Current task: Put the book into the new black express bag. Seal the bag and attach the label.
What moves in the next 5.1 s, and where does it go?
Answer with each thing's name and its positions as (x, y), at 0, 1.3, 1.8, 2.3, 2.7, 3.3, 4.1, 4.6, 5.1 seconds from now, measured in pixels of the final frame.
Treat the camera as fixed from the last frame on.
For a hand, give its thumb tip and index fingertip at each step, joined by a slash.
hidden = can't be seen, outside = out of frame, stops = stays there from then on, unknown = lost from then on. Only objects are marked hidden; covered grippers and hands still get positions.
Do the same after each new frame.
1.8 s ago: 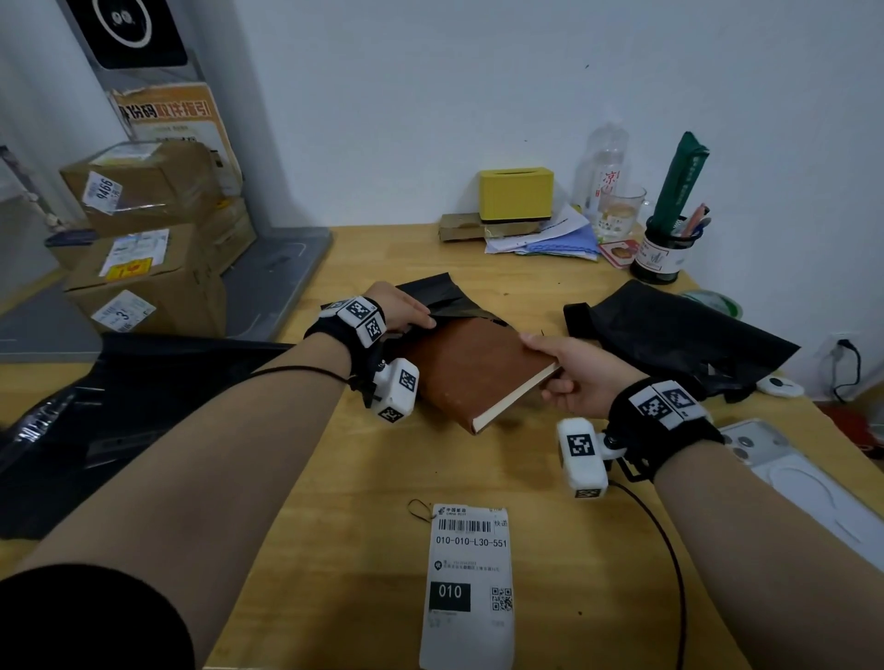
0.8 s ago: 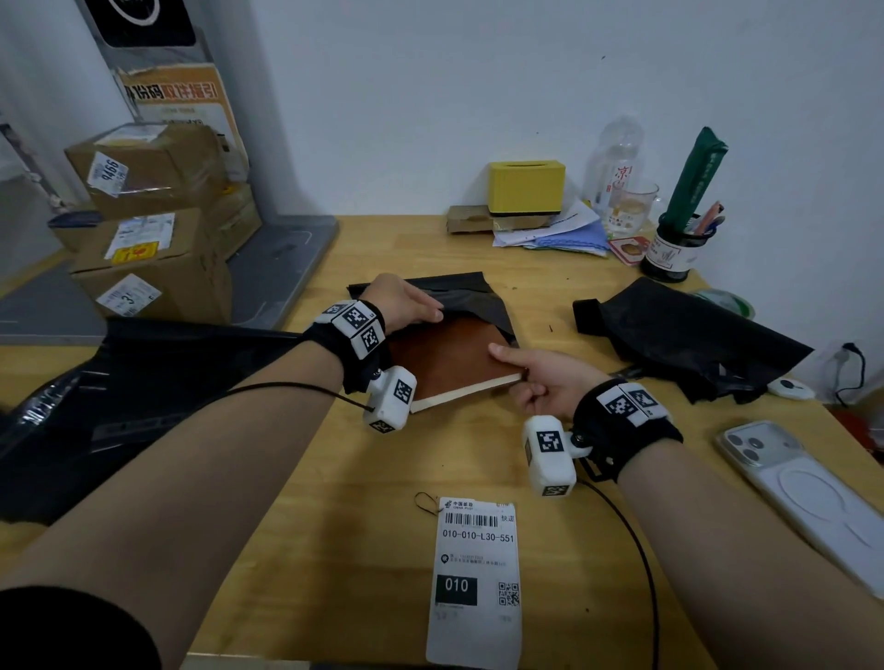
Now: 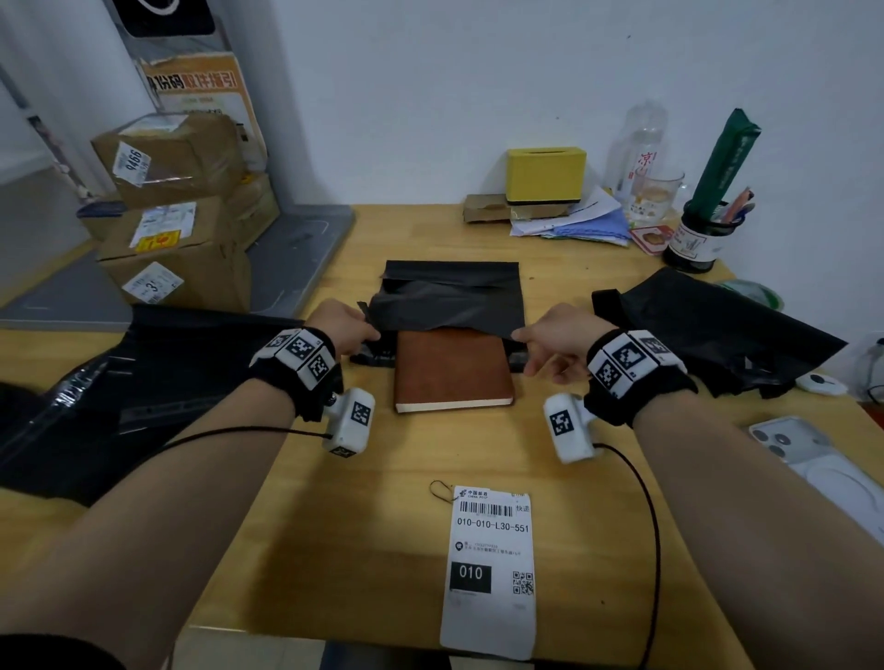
brown leather book: (453, 362) (458, 318) (457, 258) (452, 216) hidden hidden hidden hidden hidden
new black express bag: (449, 303) (446, 286) (450, 282) (449, 265) (454, 271) (465, 229) (477, 193) (488, 274) (488, 305)
left hand: (379, 335)/(367, 325) (368, 304)/(369, 314) (363, 264)/(365, 270) (352, 221)/(358, 226) (348, 187)/(358, 193) (346, 102)/(356, 112) (391, 152)/(396, 158) (416, 308)/(420, 315) (419, 368)/(414, 370)
right hand: (514, 332)/(529, 348) (521, 296)/(515, 308) (537, 259)/(523, 268) (544, 212)/(532, 219) (556, 180)/(545, 187) (586, 101)/(567, 110) (569, 143)/(570, 150) (571, 272)/(579, 278) (578, 265)/(569, 284)

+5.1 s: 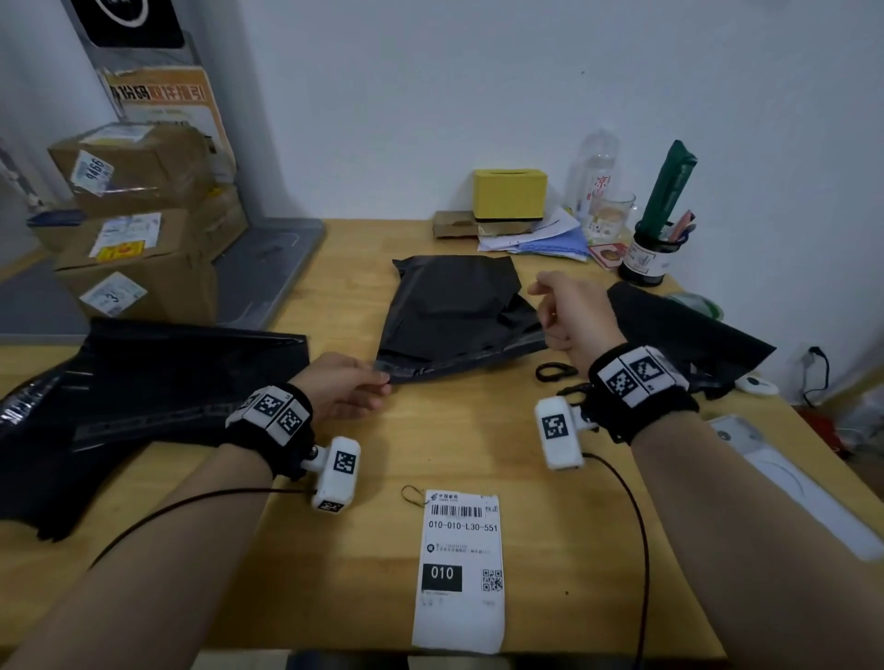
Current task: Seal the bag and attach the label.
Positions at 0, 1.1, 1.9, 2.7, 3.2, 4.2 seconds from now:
clear adhesive backing strip: hidden hidden (441, 355) (441, 342) (440, 339) (490, 343)
left hand: (390, 377)/(385, 379) (416, 348)/(419, 348) (432, 350)/(438, 349) (414, 348)/(407, 346) (419, 339)/(413, 347) (387, 356)/(378, 367)
right hand: (540, 277)/(531, 295) (442, 342)/(435, 349) (437, 332)/(430, 345) (445, 335)/(441, 339) (446, 330)/(442, 337) (496, 334)/(494, 342)

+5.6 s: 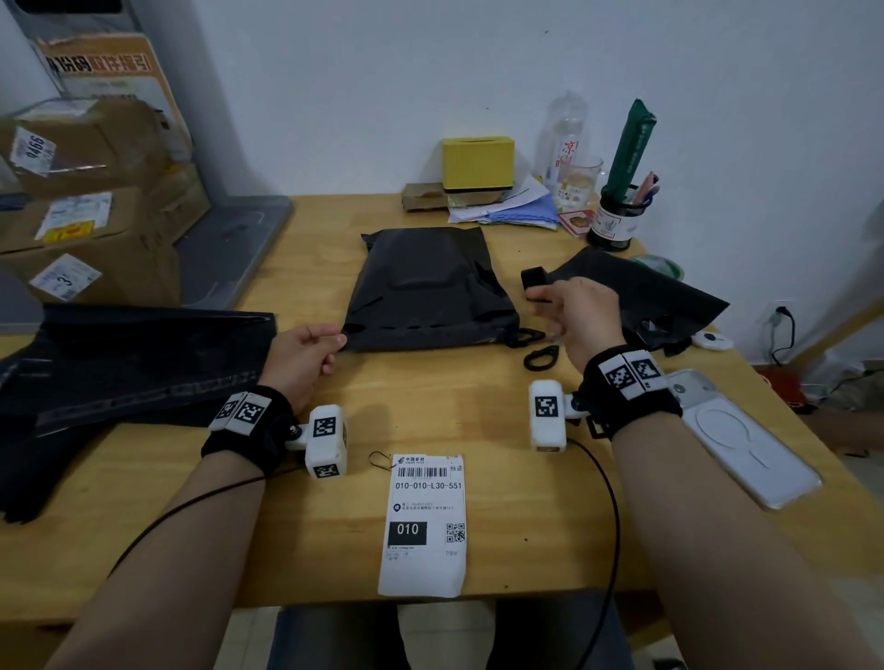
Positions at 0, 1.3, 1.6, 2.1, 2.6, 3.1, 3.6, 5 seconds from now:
new black express bag: (430, 287) (413, 305) (412, 309) (409, 299) (409, 305) (410, 311) (410, 316) (410, 305)
clear adhesive backing strip: hidden hidden hidden (523, 336) (519, 338) (514, 340) (509, 342) (433, 352)
left hand: (342, 341)/(341, 333) (313, 344)/(347, 336) (312, 355)/(338, 342) (326, 356)/(330, 355) (326, 361)/(323, 370) (331, 370)/(311, 386) (325, 382)/(297, 389) (403, 327)/(423, 340)
right hand: (552, 305)/(544, 303) (516, 335)/(485, 332) (522, 347)/(485, 339) (493, 350)/(495, 357) (494, 349)/(510, 368) (492, 354)/(516, 369) (491, 368)/(520, 372) (431, 309)/(430, 326)

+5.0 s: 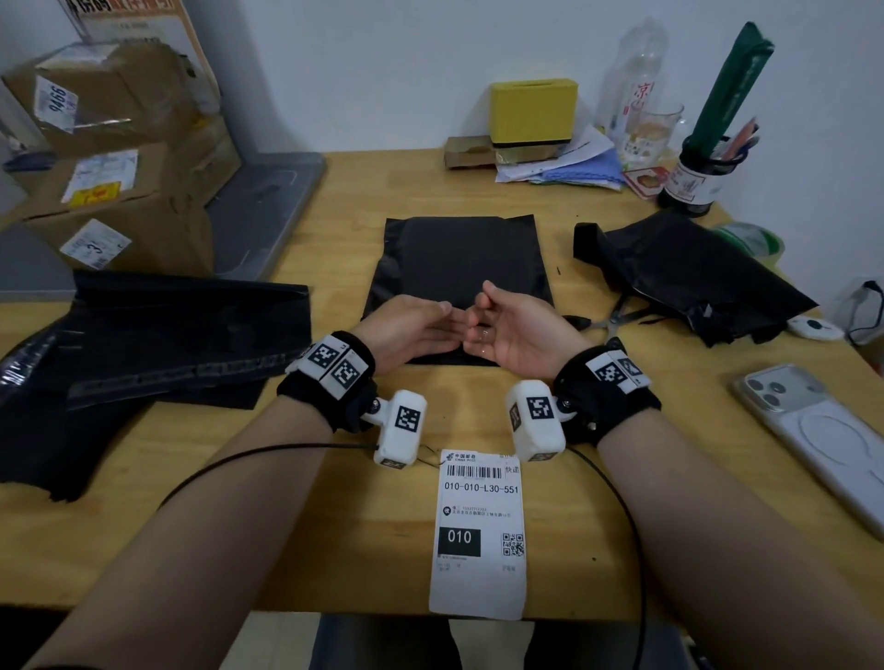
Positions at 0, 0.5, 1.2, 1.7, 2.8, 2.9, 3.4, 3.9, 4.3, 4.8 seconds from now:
clear adhesive backing strip: (485, 334) hidden hidden hidden (476, 315) (484, 315) (565, 343) hidden hidden hidden
left hand: (451, 306)/(473, 320) (400, 308)/(418, 320) (456, 304)/(467, 318) (423, 315)/(443, 330) (424, 298)/(445, 326) (421, 298)/(445, 327) (413, 304)/(437, 328) (448, 306)/(457, 329) (401, 308)/(421, 331) (398, 308)/(404, 339)
right hand: (482, 285)/(482, 306) (480, 297)/(484, 316) (483, 301)/(497, 319) (483, 304)/(505, 321) (460, 287)/(448, 313) (471, 289)/(460, 316) (534, 305)/(528, 339) (455, 295)/(448, 327) (501, 302)/(495, 333) (510, 308)/(510, 342)

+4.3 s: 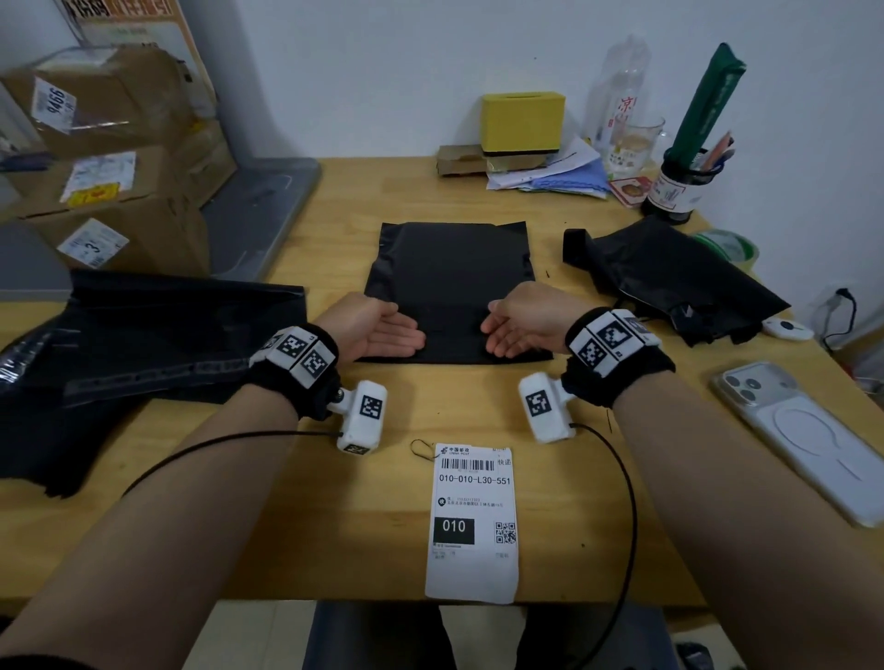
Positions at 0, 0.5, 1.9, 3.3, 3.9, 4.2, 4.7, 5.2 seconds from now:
white shipping label: (472, 522) (472, 522) (472, 522) (468, 534) (467, 482) (475, 379) (460, 240) (454, 244)
left hand: (396, 308)/(415, 330) (393, 308)/(399, 338) (443, 432)/(425, 445) (414, 374)/(410, 391) (445, 399)/(445, 401) (451, 295)/(453, 303) (441, 181)/(437, 185) (436, 213)/(431, 206)
right hand: (493, 303)/(487, 333) (502, 309)/(502, 342) (504, 426)/(525, 442) (490, 447)/(514, 441) (504, 398)/(516, 410) (487, 345)/(501, 343) (477, 292)/(491, 313) (478, 280)/(481, 301)

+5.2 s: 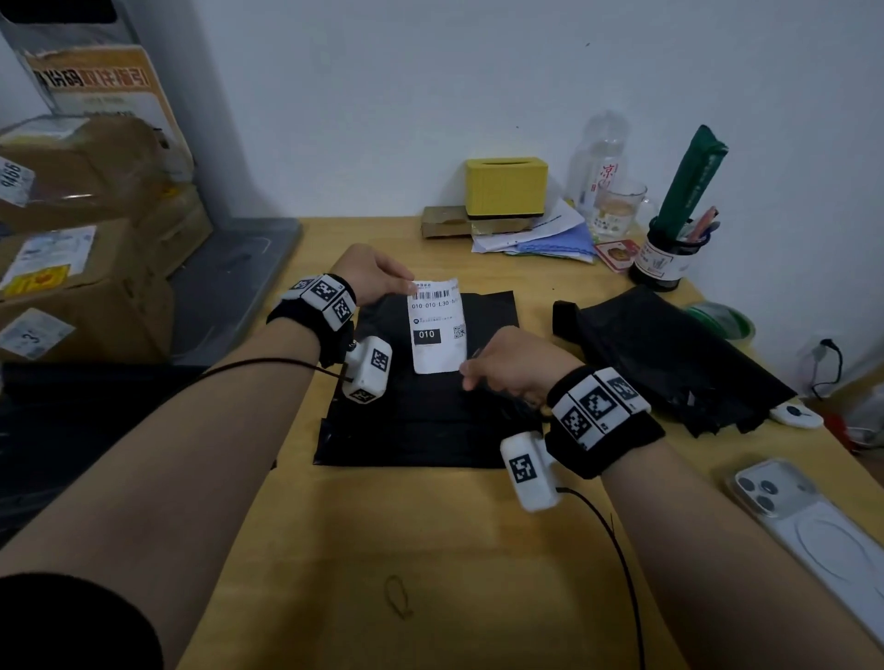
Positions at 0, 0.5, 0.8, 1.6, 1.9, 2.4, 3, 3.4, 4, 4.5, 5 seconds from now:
white shipping label: (438, 327) (442, 330) (440, 330) (438, 344) stops
left hand: (418, 289)/(413, 281) (424, 291)/(421, 288) (425, 294)/(423, 290) (424, 312)/(420, 306) (427, 318)/(419, 305) (432, 282)/(436, 294) (431, 291)/(433, 313) (415, 267)/(412, 293) (463, 298)/(460, 335) (449, 268)/(447, 286) (448, 281)/(453, 306)
right hand: (464, 366)/(468, 390) (466, 356)/(467, 377) (464, 361)/(463, 386) (461, 374)/(464, 393) (459, 376)/(469, 393) (471, 293)/(486, 315) (482, 303)/(490, 323) (483, 305)/(492, 324) (486, 308)/(496, 325) stops

